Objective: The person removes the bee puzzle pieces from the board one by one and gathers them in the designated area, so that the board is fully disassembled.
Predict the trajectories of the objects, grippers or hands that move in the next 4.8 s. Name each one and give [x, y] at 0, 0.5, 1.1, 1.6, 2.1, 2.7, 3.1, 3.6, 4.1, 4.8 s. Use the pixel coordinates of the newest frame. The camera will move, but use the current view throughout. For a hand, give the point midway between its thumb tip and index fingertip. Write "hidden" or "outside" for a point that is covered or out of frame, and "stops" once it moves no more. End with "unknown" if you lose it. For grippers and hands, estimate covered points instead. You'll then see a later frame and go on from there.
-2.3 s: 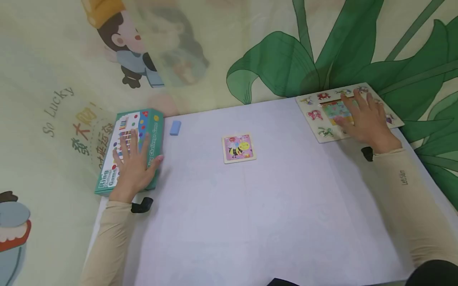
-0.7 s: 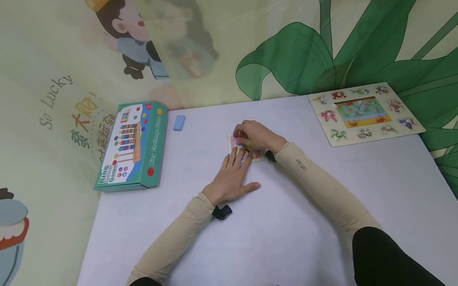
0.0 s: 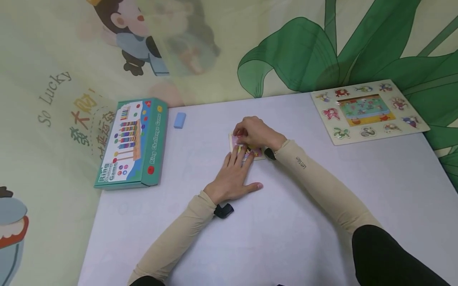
pink corner puzzle piece: [236, 140] [236, 140] [236, 140] [236, 139] [235, 140] [245, 128] [267, 112] [273, 112] stops
right hand: [235, 139] [236, 139] [236, 138] [235, 138] [235, 138] [245, 126] [268, 110] [273, 110] stops

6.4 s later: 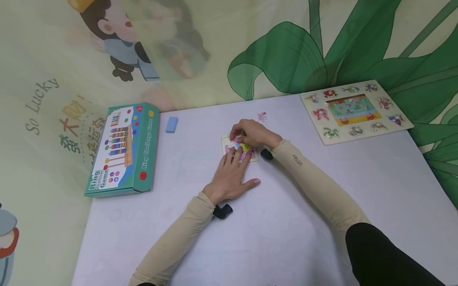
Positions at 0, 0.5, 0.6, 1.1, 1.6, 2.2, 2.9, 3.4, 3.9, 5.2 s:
pink and red edge puzzle piece: [237, 139] [237, 138] [236, 138] [237, 137] [242, 125] [262, 115] [276, 112] [274, 115] stops
right hand: [234, 140] [233, 138] [233, 138] [235, 135] [241, 121] [261, 115] [277, 111] [274, 114] [273, 114] [244, 141]

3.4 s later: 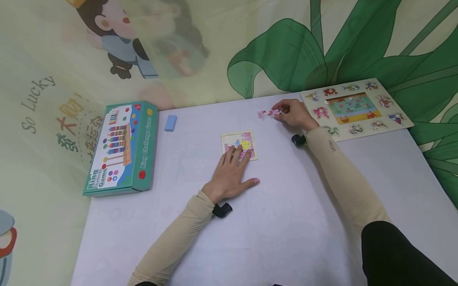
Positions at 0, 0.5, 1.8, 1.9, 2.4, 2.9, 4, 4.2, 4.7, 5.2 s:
pink corner puzzle piece with yellow tab: [246, 136] [246, 136] [248, 137] [248, 137] [247, 136] [247, 136] [252, 129] [260, 124] [283, 111] [291, 110]
right hand: [274, 112] [273, 112] [244, 140] [245, 140] [244, 137] [244, 137] [251, 127] [259, 123] [284, 109] [292, 107]

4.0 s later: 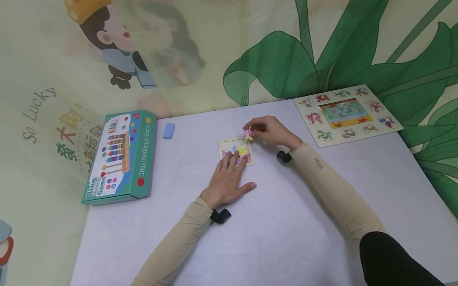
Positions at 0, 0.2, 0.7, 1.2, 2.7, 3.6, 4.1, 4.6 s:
pink corner puzzle piece with yellow tab: [248, 134] [255, 130] [278, 116] [285, 115] stops
right hand: [247, 132] [255, 129] [279, 115] [287, 112] [279, 114] [229, 145] [229, 149] [228, 151]

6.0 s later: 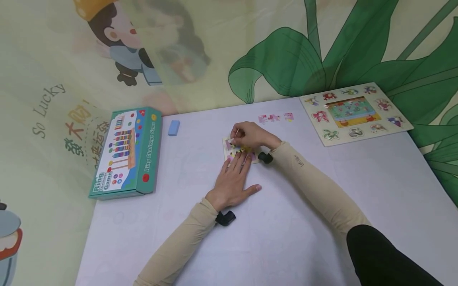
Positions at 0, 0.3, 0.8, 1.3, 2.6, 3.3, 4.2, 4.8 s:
pink edge puzzle piece with bee tail: [231, 143] [238, 134] [256, 130] [265, 129] hidden hidden hidden hidden
puzzle piece with bee stripes and blue wing: [240, 149] [240, 149] [240, 149] [240, 149] [240, 149] [241, 149] [240, 144] [267, 128]
right hand: [232, 141] [238, 131] [257, 127] [267, 130] [242, 141] [239, 146] [239, 139] [267, 121]

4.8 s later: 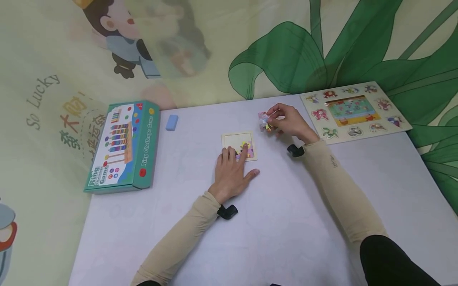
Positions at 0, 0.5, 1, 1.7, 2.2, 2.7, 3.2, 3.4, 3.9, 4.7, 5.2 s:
puzzle piece with bee stripes and blue wing: [266, 126] [278, 126] [277, 125] [277, 125] [277, 126] [277, 126] [277, 126] [277, 126] [277, 126] [277, 126] hidden
puzzle piece with yellow bee face: [248, 145] [248, 145] [248, 145] [248, 145] [247, 146] [247, 146] [263, 127] [278, 119] [291, 122] [290, 123] hidden
right hand: [266, 118] [280, 118] [280, 122] [278, 122] [251, 141] [250, 145] [267, 125] [281, 117] [294, 120] [292, 121] [262, 126]

